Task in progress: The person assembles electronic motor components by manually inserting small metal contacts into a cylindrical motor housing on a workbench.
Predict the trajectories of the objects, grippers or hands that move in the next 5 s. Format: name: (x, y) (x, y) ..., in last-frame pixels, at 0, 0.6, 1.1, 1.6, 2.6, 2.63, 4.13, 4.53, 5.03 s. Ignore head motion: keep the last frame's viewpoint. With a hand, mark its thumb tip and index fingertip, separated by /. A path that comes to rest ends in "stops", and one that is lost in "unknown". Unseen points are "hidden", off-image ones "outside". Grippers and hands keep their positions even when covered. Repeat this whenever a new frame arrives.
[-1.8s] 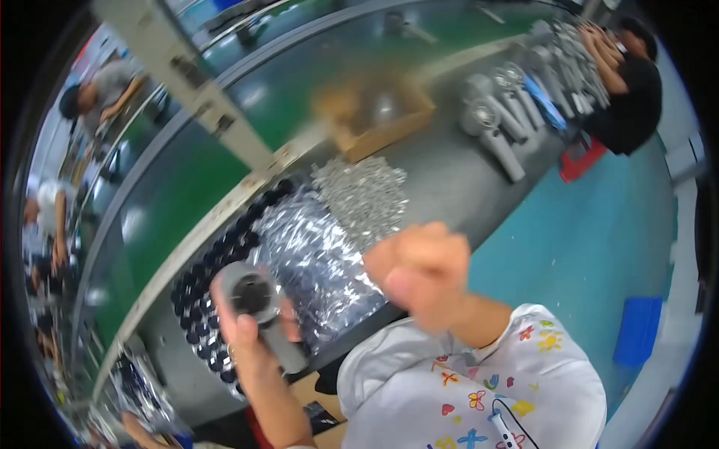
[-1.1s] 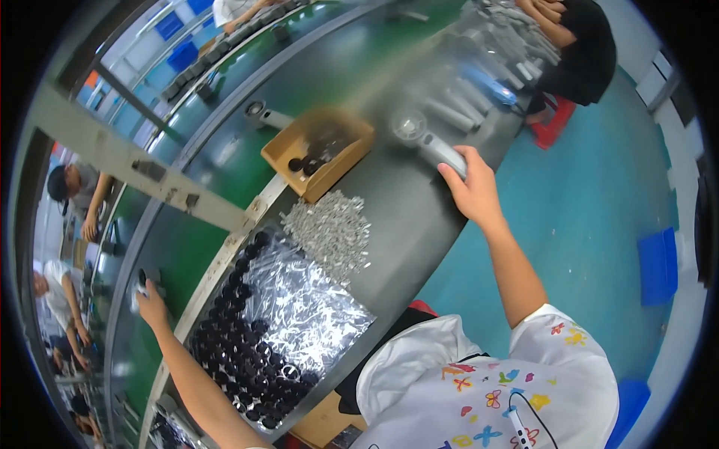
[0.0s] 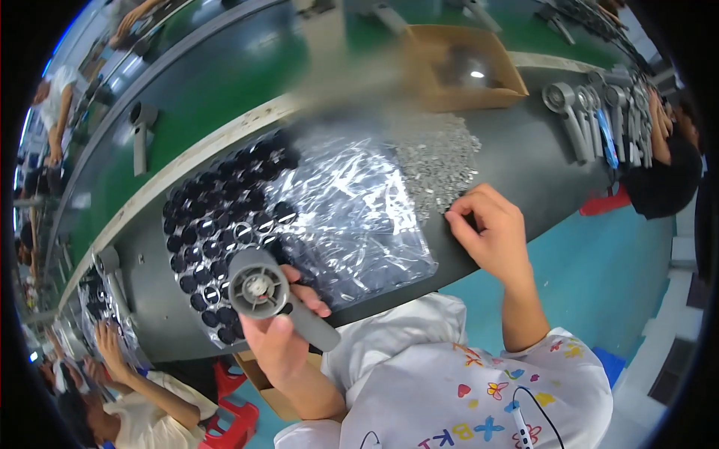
gray handheld fan housing: (275, 297) (259, 313) (247, 315) (244, 317) (228, 309) (232, 307) (268, 275) stops
round black cap: hidden hidden hidden hidden (289, 210) (291, 210) (292, 225) (283, 241) (289, 242)
small gray insert: (447, 214) (327, 265) (280, 297) (294, 306) hidden hidden hidden hidden hidden
left hand: (280, 317)/(269, 266) (305, 313)/(257, 267) (293, 317)/(243, 279) (302, 317)/(237, 281) (261, 301)/(237, 264) (264, 299)/(239, 261) (302, 272)/(267, 226) (305, 273)/(262, 231) (306, 273)/(257, 235)
right hand: (457, 214)/(461, 212) (337, 269)/(328, 260) (293, 298)/(281, 293) (301, 307)/(296, 301) (312, 222)/(299, 211) (312, 220)/(300, 210) (313, 232)/(287, 212) (314, 245)/(288, 232) (320, 249)/(290, 246)

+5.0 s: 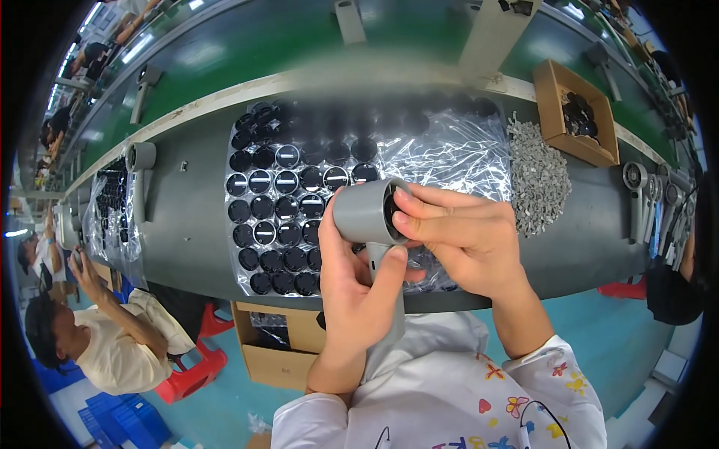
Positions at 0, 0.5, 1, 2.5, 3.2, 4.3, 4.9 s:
gray handheld fan housing: (374, 230) (387, 245) (407, 255) (420, 272) (375, 267) hidden hidden
round black cap: (395, 209) (407, 245) (418, 277) (447, 262) (370, 239) hidden hidden
left hand: (397, 248)/(350, 188) (415, 257)/(369, 194) (418, 281)/(377, 208) (400, 271)/(390, 190) (336, 249)/(381, 201) outside (266, 10)/(258, 23)
right hand: (421, 228)/(398, 214) (436, 251)/(420, 207) (419, 270)/(401, 206) (534, 331)/(507, 327) (610, 161)/(603, 186) (542, 150)/(546, 150) (542, 155)/(542, 155)

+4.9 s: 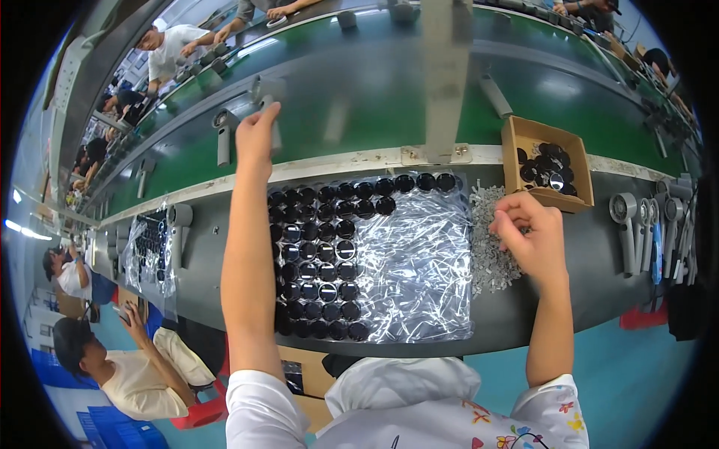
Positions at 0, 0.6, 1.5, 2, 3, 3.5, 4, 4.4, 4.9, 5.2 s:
gray handheld fan housing: (268, 99) (303, 275) (331, 275) (349, 271) (332, 274) (328, 268) (326, 269) (320, 283) (365, 266) (361, 263)
round black cap: hidden hidden hidden (373, 209) (373, 209) (386, 205) (393, 207) (400, 209) (379, 232) (374, 233)
small gray insert: hidden (481, 220) (365, 253) (353, 264) hidden hidden hidden hidden hidden hidden
left hand: (276, 106)/(272, 114) (312, 289)/(298, 254) (344, 298)/(312, 265) (362, 303)/(329, 259) (351, 304)/(307, 268) (331, 286)/(309, 251) (330, 289)/(307, 252) (316, 293)/(306, 259) (364, 275)/(346, 249) (367, 276)/(336, 240)
right hand: (501, 215)/(502, 215) (493, 214)/(489, 204) (373, 258)/(364, 247) (378, 275)/(355, 264) (370, 303)/(336, 290) (405, 210)/(398, 202) (409, 190)/(413, 187) (420, 200)/(399, 195) (393, 243)/(383, 214) (389, 244)/(377, 218)

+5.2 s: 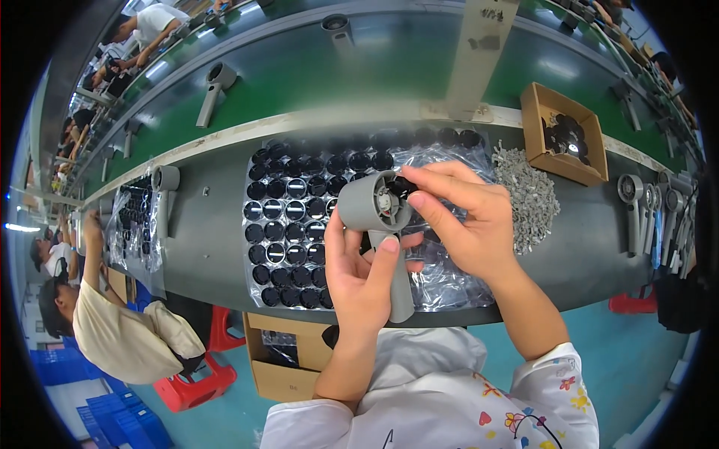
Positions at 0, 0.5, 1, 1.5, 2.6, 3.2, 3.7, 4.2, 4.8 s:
gray handheld fan housing: (380, 222) (380, 222) (379, 223) (374, 225) (387, 243) (391, 251) (387, 256) (392, 255) (366, 173)
round black cap: (403, 185) (397, 188) (393, 201) (384, 206) (389, 254) (388, 269) (379, 258) (392, 263) (340, 149)
left hand: (390, 236)/(349, 197) (390, 236)/(355, 195) (392, 238)/(342, 196) (386, 240)/(339, 199) (382, 259)/(352, 205) (381, 271)/(343, 214) (326, 245)/(344, 208) (346, 254)/(369, 213) (359, 153)/(332, 125)
right hand: (417, 200)/(407, 169) (413, 204)/(404, 175) (407, 214)/(397, 186) (403, 225)/(387, 204) (396, 251)/(375, 197) (399, 286)/(375, 211) (568, 245)/(558, 241) (506, 354)/(503, 333) (611, 213)/(598, 237)

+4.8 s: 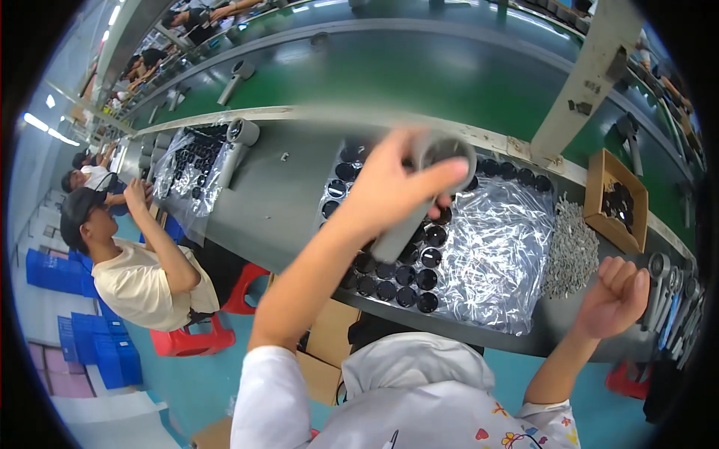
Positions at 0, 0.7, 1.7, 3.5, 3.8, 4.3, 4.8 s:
gray handheld fan housing: (427, 189) (451, 55) (312, 58) stops
gray handheld fan housing: (630, 140) (630, 140) (630, 140) (422, 178) (484, 215) (503, 223) (498, 220)
small gray insert: hidden hidden hidden (542, 229) (498, 221) (502, 232) hidden
left hand: (466, 169)/(439, 136) (463, 43)/(437, 50) (581, 139)/(605, 133) (406, 211)/(404, 167) (468, 256)/(447, 178) (471, 258)/(459, 194) (465, 254)/(457, 194)
right hand: (641, 279)/(625, 298) (587, 240)/(587, 252) (563, 259)/(565, 251) (551, 239)/(549, 228) (515, 229)/(508, 218) (508, 241)/(513, 219) (494, 247)/(490, 207)

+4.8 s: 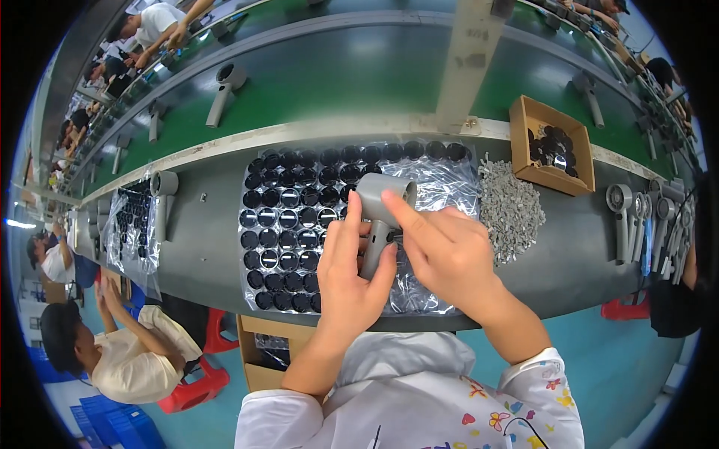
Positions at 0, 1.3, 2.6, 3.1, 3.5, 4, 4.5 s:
gray handheld fan housing: (382, 216) (348, 212) (366, 219) stops
round black cap: hidden hidden (395, 195) (392, 193) (382, 200) stops
left hand: (385, 248)/(355, 193) (361, 235)/(329, 194) (393, 249)/(342, 200) (397, 248)/(342, 203) (397, 248)/(348, 204) (390, 247)/(350, 205) (389, 249)/(353, 205)
right hand: (411, 233)/(387, 198) (430, 118)/(433, 124) (405, 212)/(400, 183) (402, 209)/(396, 184) (402, 217)/(389, 198) (405, 217)/(387, 207) (409, 221)/(390, 210)

